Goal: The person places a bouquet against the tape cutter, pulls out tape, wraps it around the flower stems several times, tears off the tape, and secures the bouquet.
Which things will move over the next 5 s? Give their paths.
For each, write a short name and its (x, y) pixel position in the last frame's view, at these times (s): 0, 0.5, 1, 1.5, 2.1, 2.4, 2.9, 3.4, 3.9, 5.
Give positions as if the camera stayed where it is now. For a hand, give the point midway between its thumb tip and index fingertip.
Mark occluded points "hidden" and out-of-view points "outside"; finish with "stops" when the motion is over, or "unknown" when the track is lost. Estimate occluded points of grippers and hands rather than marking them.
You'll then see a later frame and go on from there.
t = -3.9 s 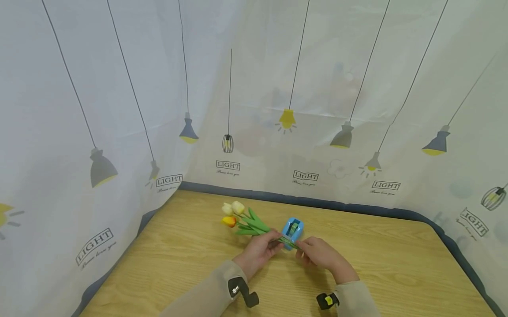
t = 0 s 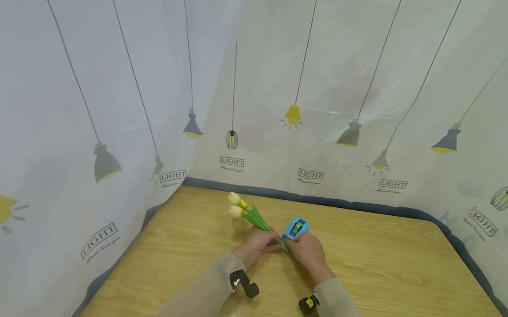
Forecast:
bouquet of yellow and white tulips: (269, 230) (270, 229) (276, 224) (283, 219) (289, 216) (310, 198) stops
left hand: (278, 232) (279, 233) (286, 222) (288, 215) (293, 218) (300, 229) (306, 237) (302, 234) (303, 234) (305, 238)
right hand: (289, 243) (291, 244) (295, 241) (293, 239) (292, 235) (304, 223) (301, 217) (304, 216) stops

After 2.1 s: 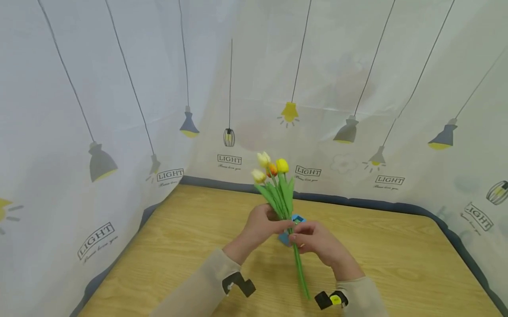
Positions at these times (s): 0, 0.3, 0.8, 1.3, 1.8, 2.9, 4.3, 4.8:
bouquet of yellow and white tulips: (287, 214) (307, 196) (304, 194) (300, 194) (301, 193) (303, 194) (261, 219) (258, 223)
left hand: (290, 215) (298, 226) (304, 234) (300, 231) (301, 231) (303, 236) (255, 246) (251, 248)
right hand: (290, 232) (301, 221) (299, 215) (301, 213) (304, 215) (302, 217) (320, 218) (321, 222)

